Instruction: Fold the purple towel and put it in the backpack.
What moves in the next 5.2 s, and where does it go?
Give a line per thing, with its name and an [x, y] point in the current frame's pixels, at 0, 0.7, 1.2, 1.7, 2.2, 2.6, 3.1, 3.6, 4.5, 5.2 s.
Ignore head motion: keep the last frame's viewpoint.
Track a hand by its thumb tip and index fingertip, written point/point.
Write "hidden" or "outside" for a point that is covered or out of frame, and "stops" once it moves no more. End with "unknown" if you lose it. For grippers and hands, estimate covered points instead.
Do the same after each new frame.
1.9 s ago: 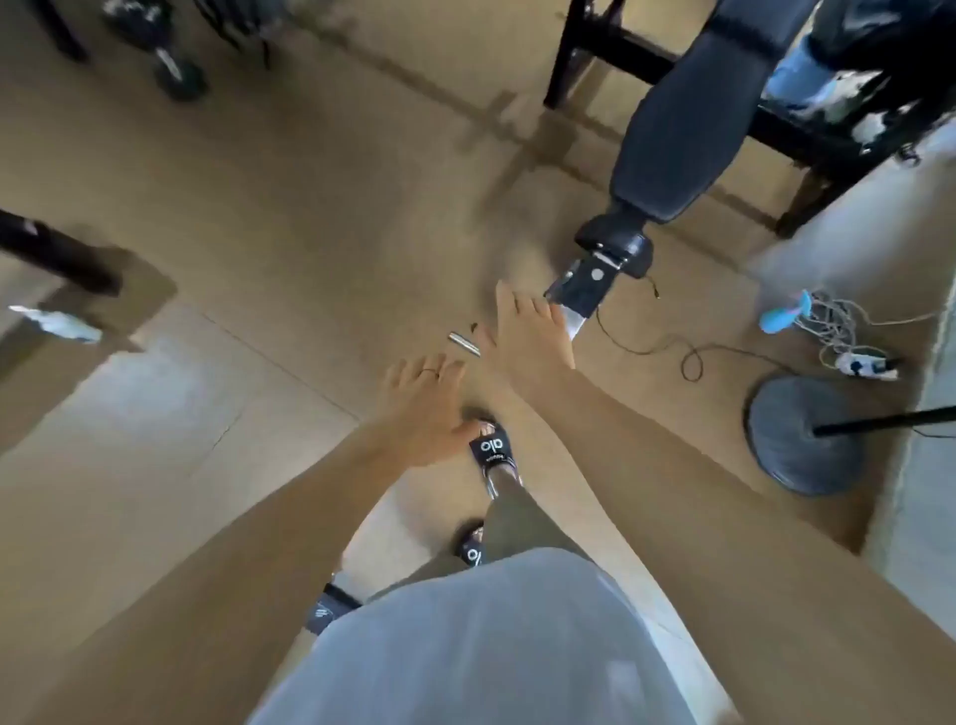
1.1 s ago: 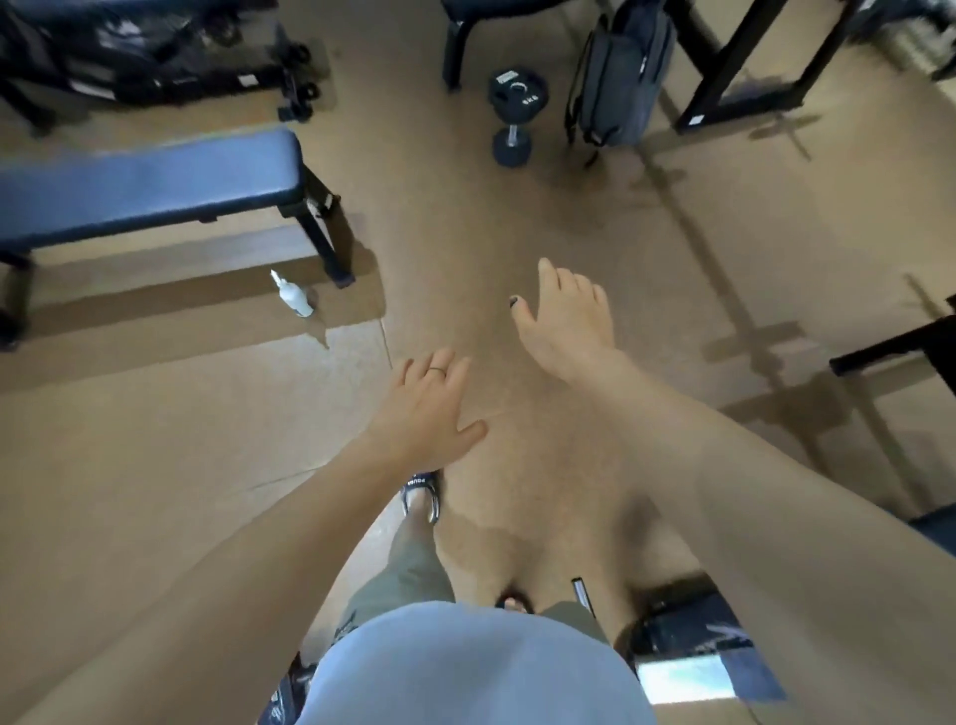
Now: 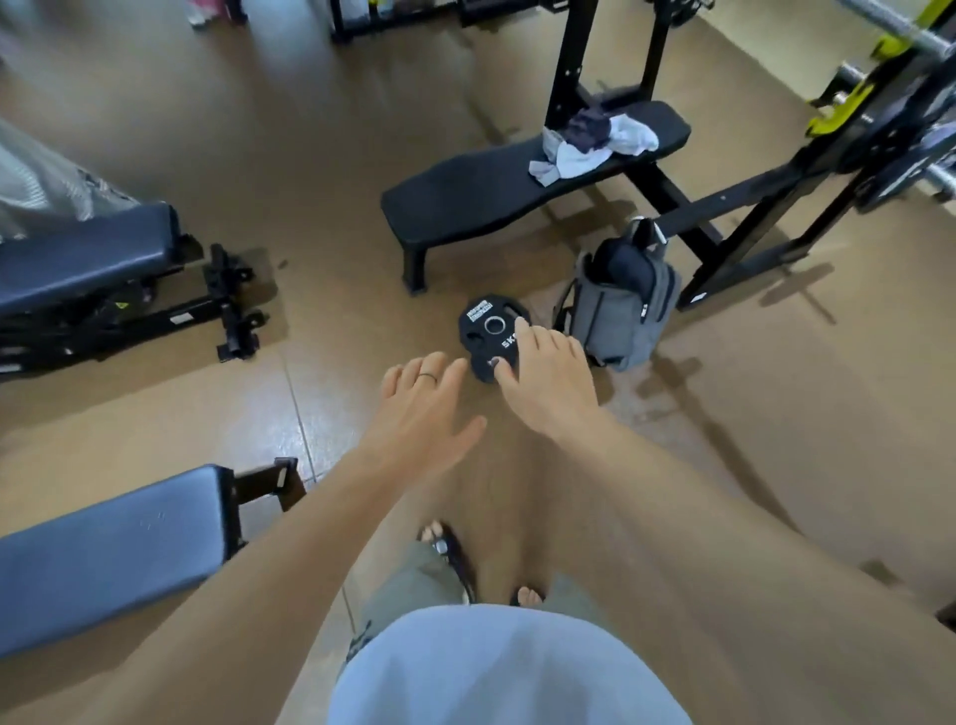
purple towel: [586, 129] [586, 129] [586, 129] [586, 129] [585, 123] [584, 124] [584, 115] [497, 130] [467, 179] [485, 164]
left hand: [486, 413]/[462, 361] [471, 146]/[470, 117] [535, 83]/[526, 63] [523, 110]/[515, 93] [515, 164]/[510, 146] [505, 169]/[499, 149] [516, 164]/[510, 143] [504, 148]/[495, 120] [462, 143]/[456, 148] [471, 138]/[462, 144]
right hand: [499, 357]/[523, 321] [494, 136]/[523, 127] [546, 81]/[559, 81] [546, 108]/[559, 100] [571, 141]/[587, 126] [567, 148]/[574, 137] [576, 123]/[584, 122] [498, 123]/[497, 121] [482, 154]/[482, 163] [496, 128]/[494, 132]

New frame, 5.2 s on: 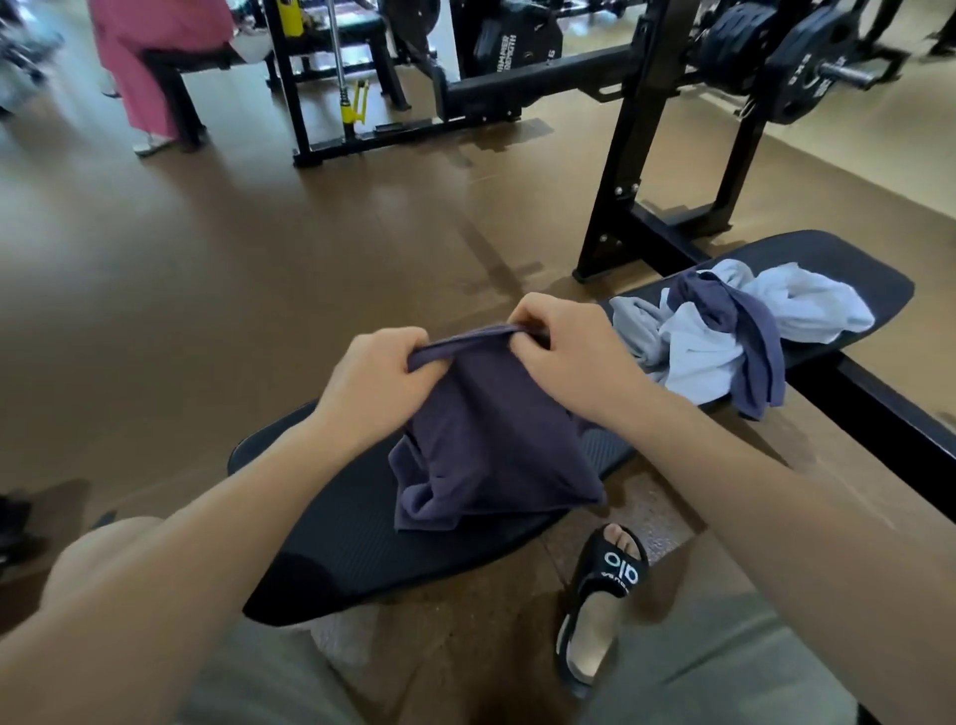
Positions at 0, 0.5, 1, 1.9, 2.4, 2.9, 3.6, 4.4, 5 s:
purple towel: [485, 431] [439, 404] [455, 446] [447, 417] [459, 373] [458, 379] [456, 372] [459, 388] [439, 397]
left hand: [440, 356]/[412, 378] [412, 333]/[398, 341] [464, 394]/[452, 388] [418, 421]/[398, 430] [420, 403]/[415, 402] [387, 419]/[413, 386] [352, 430]/[348, 411] [370, 420]/[358, 424] [342, 377]/[312, 389]
right hand: [520, 330]/[514, 342] [503, 367]/[509, 378] [477, 366]/[490, 330] [477, 309]/[491, 308] [497, 256]/[508, 251] [512, 259]/[521, 256] [514, 267]/[524, 265] [563, 291]/[576, 284] [579, 322]/[596, 320]

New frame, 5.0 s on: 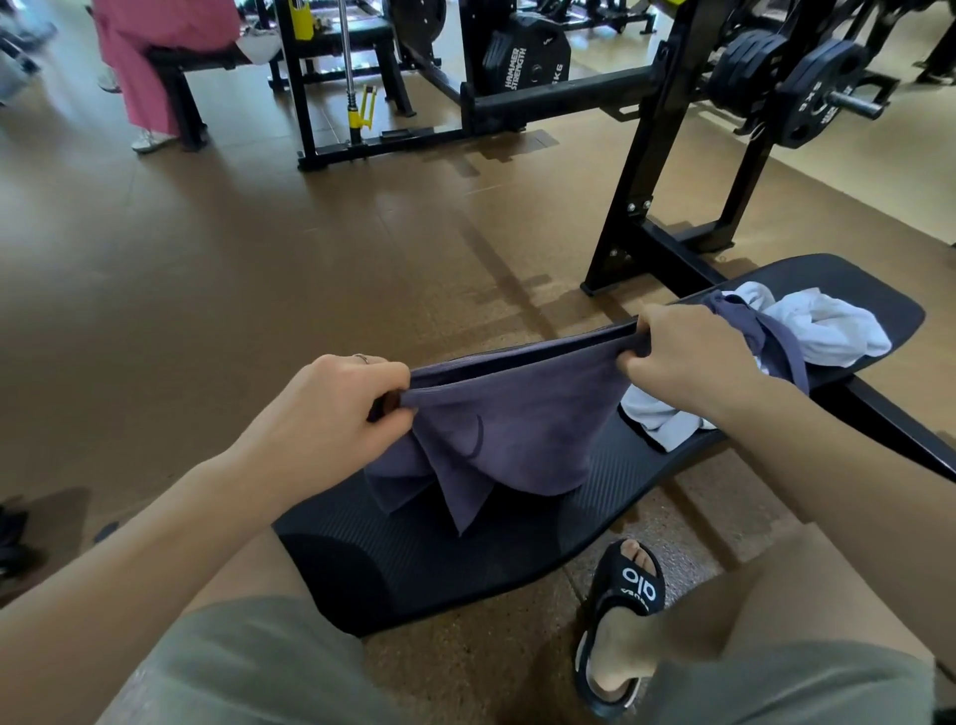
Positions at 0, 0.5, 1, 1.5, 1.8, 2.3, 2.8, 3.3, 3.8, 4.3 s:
purple towel: [505, 426] [491, 434] [470, 494] [491, 463] [503, 440] [509, 425] [543, 409] [534, 399] [518, 388] [495, 352]
left hand: [405, 403]/[380, 417] [402, 394]/[411, 393] [454, 414]/[459, 409] [443, 393]/[455, 390] [484, 380]/[505, 366] [501, 368]/[488, 374] [522, 403]/[490, 411] [444, 409]/[409, 425] [393, 373]/[375, 389] [371, 322]/[345, 329]
right hand: [630, 349]/[648, 348] [602, 384]/[605, 363] [481, 421]/[482, 403] [514, 378]/[522, 384] [513, 362]/[516, 368] [520, 336]/[539, 343] [569, 305]/[545, 292] [629, 282]/[601, 258] [644, 279]/[621, 275] [657, 273]/[641, 265]

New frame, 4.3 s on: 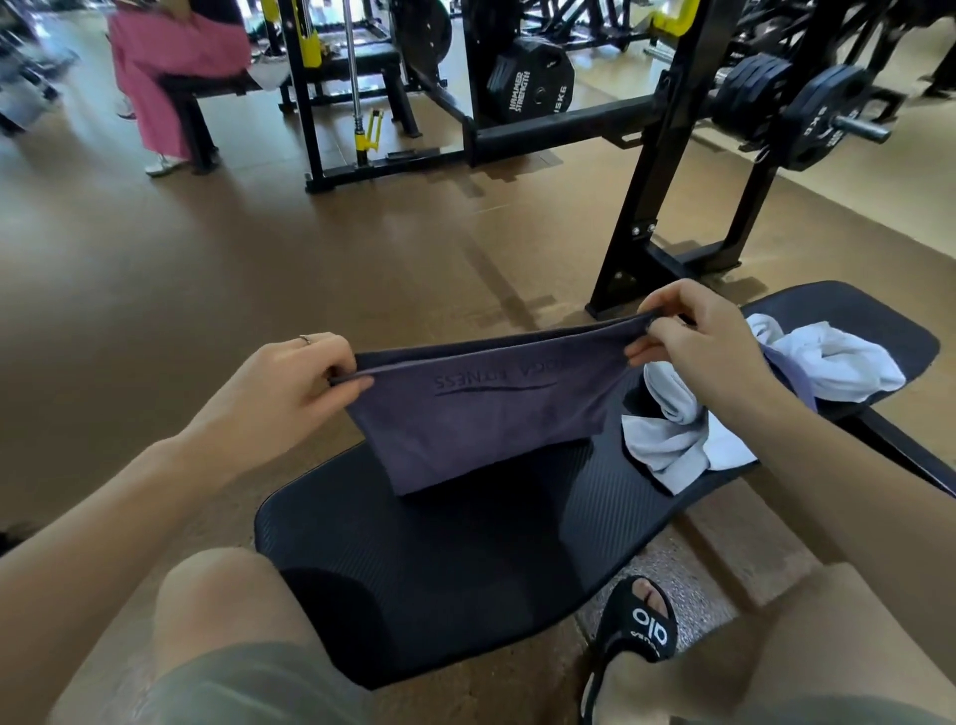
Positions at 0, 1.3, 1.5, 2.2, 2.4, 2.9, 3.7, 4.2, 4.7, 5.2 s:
purple towel: [493, 407] [487, 342] [492, 449] [493, 484] stops
left hand: [366, 378]/[341, 386] [344, 380]/[351, 372] [388, 535]/[391, 533] [411, 610]/[426, 588] [414, 607]/[437, 583] [468, 630]/[472, 598] [458, 623]/[470, 612] [471, 586]/[460, 529] [453, 479]/[425, 441] [430, 445]/[408, 412]
right hand: [660, 323]/[643, 316] [614, 332]/[614, 327] [621, 486]/[613, 481] [637, 566]/[625, 555] [635, 568]/[625, 556] [585, 570]/[574, 555] [558, 597]/[547, 590] [527, 568]/[530, 514] [525, 470]/[535, 430] [526, 418]/[533, 385]

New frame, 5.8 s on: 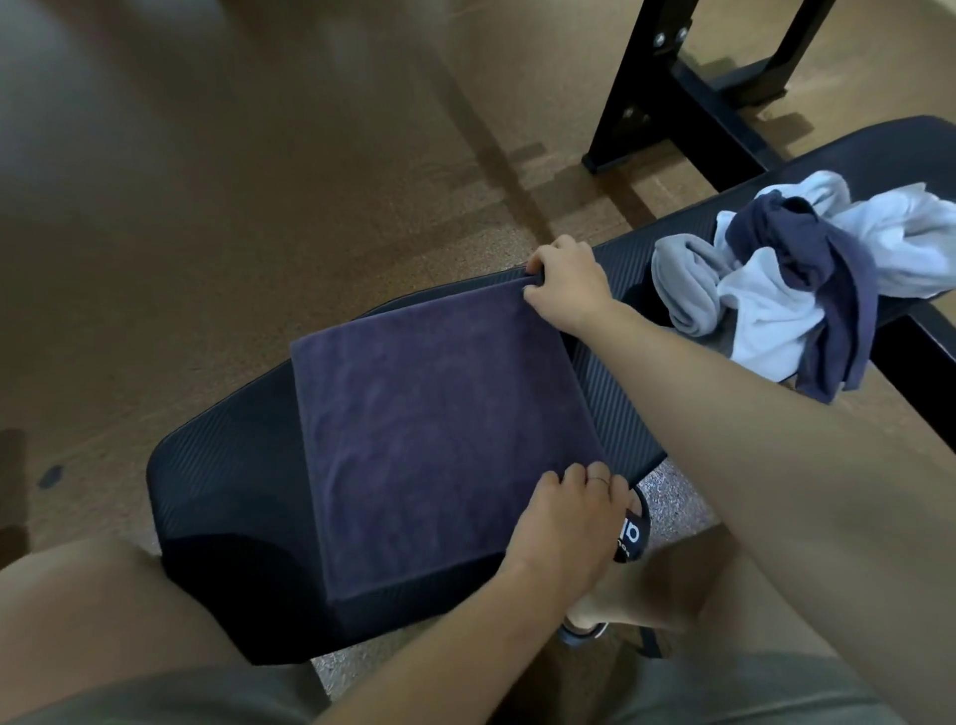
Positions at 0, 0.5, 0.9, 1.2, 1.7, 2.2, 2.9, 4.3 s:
purple towel: [445, 431] [436, 436] [367, 469] [359, 476] [356, 474] [334, 485] [325, 486] [318, 466]
left hand: [604, 534]/[601, 497] [577, 513]/[570, 503] [355, 563]/[369, 551] [327, 598]/[339, 600] [321, 595]/[323, 592] [291, 609]/[292, 607] [258, 612]/[254, 620] [245, 575]/[238, 590]
right hand: [529, 283]/[531, 273] [525, 276]/[531, 267] [377, 269]/[369, 273] [344, 338]/[338, 337] [309, 335]/[318, 340] [291, 335]/[299, 341] [287, 337]/[299, 342] [318, 571]/[315, 505]

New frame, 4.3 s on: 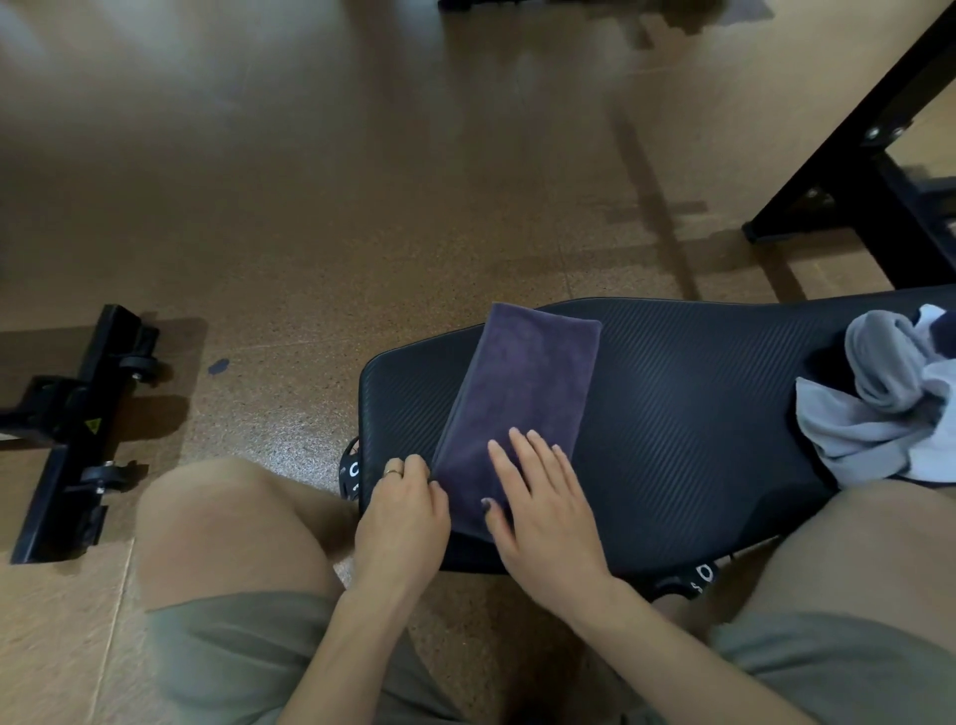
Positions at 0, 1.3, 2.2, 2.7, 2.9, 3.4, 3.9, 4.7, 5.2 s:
purple towel: [517, 411] [513, 412] [514, 413] [521, 435] [524, 447] [525, 446] [527, 433] [525, 444] [524, 446]
left hand: [432, 479]/[427, 488] [448, 403]/[447, 413] [457, 411]/[445, 405] [459, 457]/[459, 448] [450, 471]/[453, 472] [483, 608]/[500, 531] [484, 525]/[482, 522] [459, 573]/[496, 563] [452, 555]/[469, 539]
right hand: [492, 498]/[498, 444] [470, 511]/[475, 453] [471, 538]/[475, 459] [522, 582]/[512, 496] [564, 585]/[532, 514] [570, 573]/[545, 526] [577, 526]/[564, 523] [580, 589]/[556, 540] [584, 585]/[564, 526]

